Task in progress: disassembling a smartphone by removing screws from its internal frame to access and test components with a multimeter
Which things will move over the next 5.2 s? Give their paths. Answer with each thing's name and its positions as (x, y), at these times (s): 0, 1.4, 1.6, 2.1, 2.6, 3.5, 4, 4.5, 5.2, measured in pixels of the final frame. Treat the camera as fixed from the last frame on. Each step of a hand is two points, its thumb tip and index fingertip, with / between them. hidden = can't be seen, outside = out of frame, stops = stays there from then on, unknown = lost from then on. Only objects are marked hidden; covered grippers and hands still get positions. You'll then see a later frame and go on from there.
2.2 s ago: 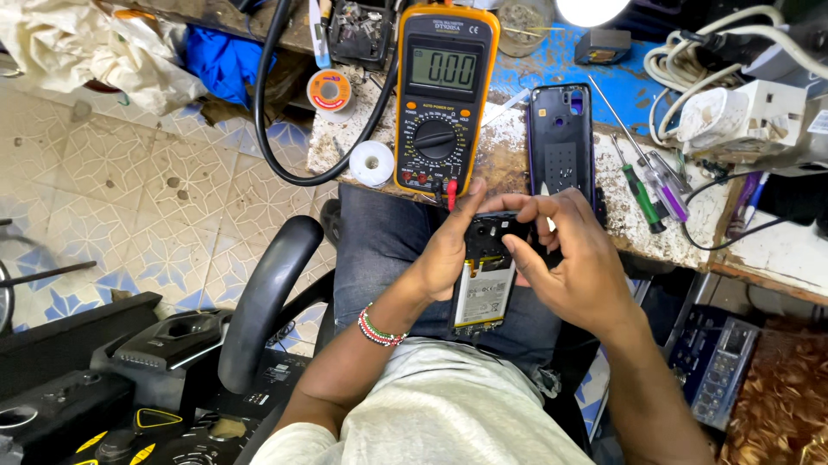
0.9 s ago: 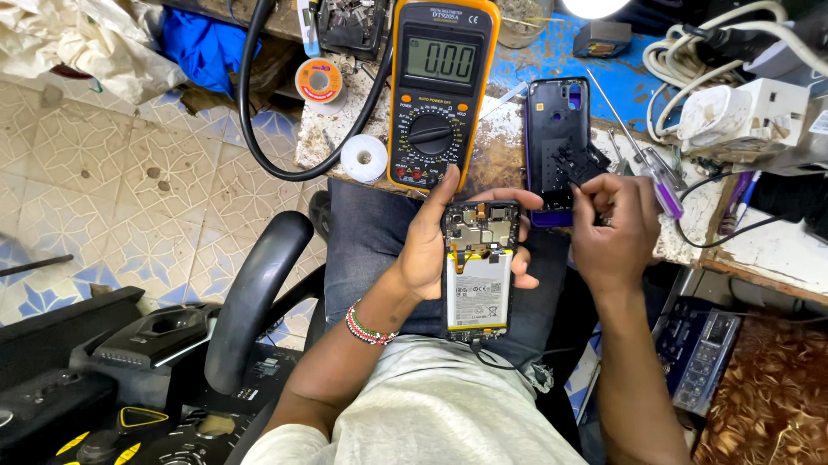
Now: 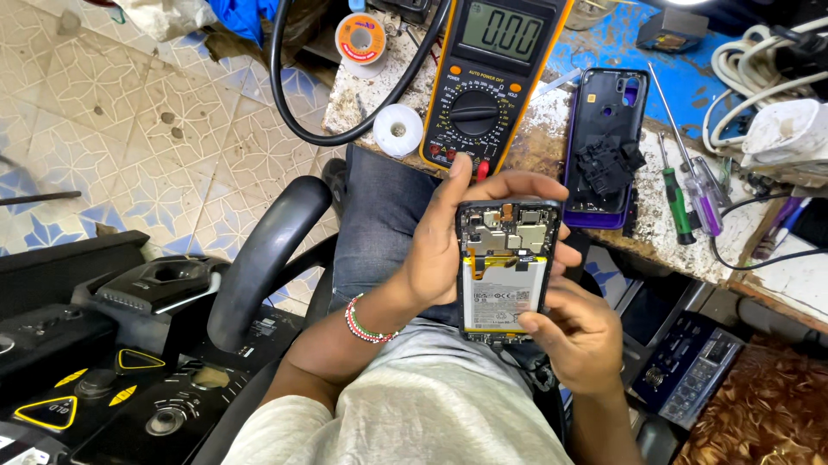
opened smartphone with exposed battery: (506, 270) (539, 271) (537, 271) (531, 265) (527, 222) (540, 243) (551, 244) (538, 251) (540, 253)
small orange flex cable component: (477, 266) (500, 244) (498, 244) (504, 226) (509, 210) (518, 245) (532, 247) (520, 239) (520, 231)
left hand: (462, 157)/(559, 196) (529, 262)/(552, 229) (532, 261)/(552, 233) (536, 250)/(549, 227) (518, 187)/(579, 208) (540, 259)/(559, 216) (531, 269)/(567, 237) (543, 261)/(559, 223) (537, 246)/(564, 214)
right hand: (524, 316)/(516, 298) (552, 337)/(545, 317) (550, 336)/(544, 313) (545, 324)/(540, 305) (663, 245)/(645, 231) (568, 235)/(574, 229) (576, 244)/(575, 244) (580, 251)/(596, 240) (590, 244)/(596, 235)

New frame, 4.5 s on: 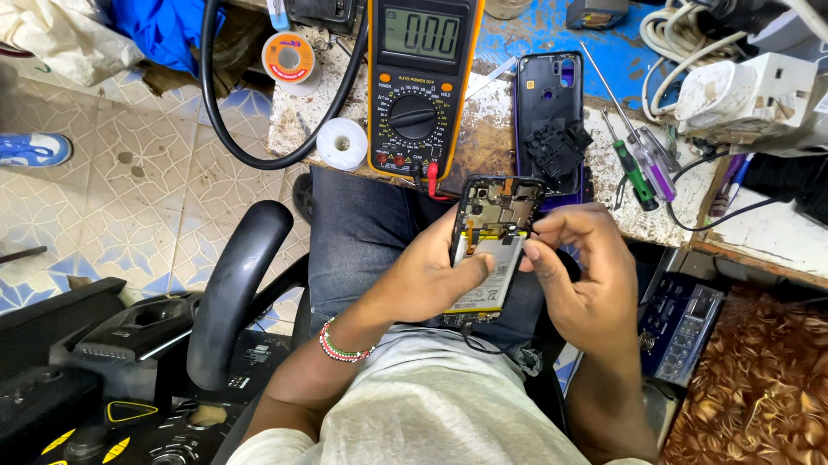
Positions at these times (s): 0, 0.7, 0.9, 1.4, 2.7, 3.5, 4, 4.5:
opened smartphone with exposed battery: (490, 247) (493, 248) (491, 248) (492, 240) (501, 248) (496, 249) (483, 236) (471, 229)
left hand: (495, 257)/(507, 216) (488, 243)/(511, 206) (484, 259)/(506, 205) (485, 265)/(513, 198) (501, 246)/(521, 205) (502, 232)/(516, 202) (489, 233)/(486, 172) (486, 224)/(501, 200)
right hand: (529, 242)/(542, 229) (536, 234)/(540, 224) (527, 238)/(533, 212) (503, 246)/(505, 240) (499, 232)/(509, 216) (494, 226)/(501, 219) (483, 226)/(487, 214) (586, 149)/(599, 148)

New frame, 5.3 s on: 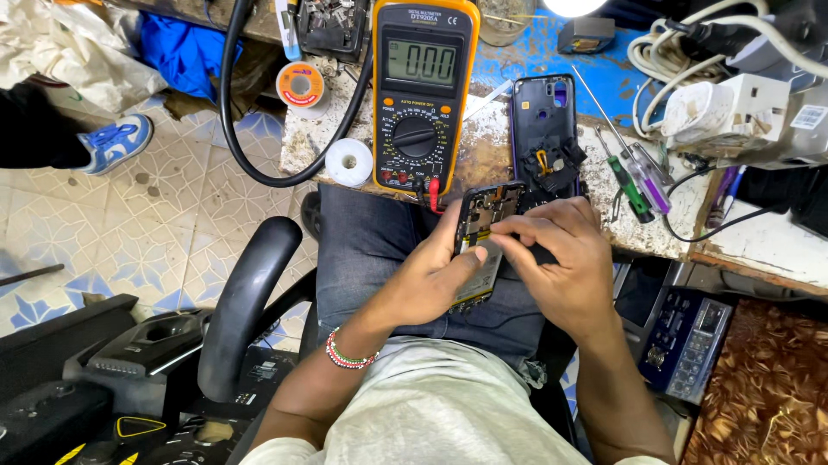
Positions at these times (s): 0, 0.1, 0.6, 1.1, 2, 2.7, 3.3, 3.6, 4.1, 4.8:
opened smartphone with exposed battery: (483, 243) (480, 249) (476, 266) (478, 266) (476, 246) (498, 258) (483, 251) (492, 234) (503, 184) (503, 184)
purple phone back cover: (546, 142) (546, 142) (546, 142) (546, 142) (571, 124) stops
red multimeter test lead: (435, 201) (435, 201) (435, 201) (435, 201) (435, 201) (435, 201) (435, 201) (435, 201) (435, 201) (436, 222)
left hand: (483, 249)/(490, 188) (481, 248)/(488, 188) (477, 261)/(500, 226) (475, 255)/(499, 223) (485, 231)/(495, 203) (497, 235)/(508, 206) (476, 249)/(481, 244) (488, 256)/(489, 266) (466, 249)/(452, 234) (469, 224)/(472, 239)
right hand: (497, 232)/(498, 220) (495, 234)/(495, 224) (492, 254)/(496, 242) (493, 251)/(496, 243) (552, 193)/(596, 156) (509, 245)/(512, 211) (503, 273)/(488, 254) (511, 254)/(501, 245) (542, 253)/(556, 235) (463, 274)/(492, 249)

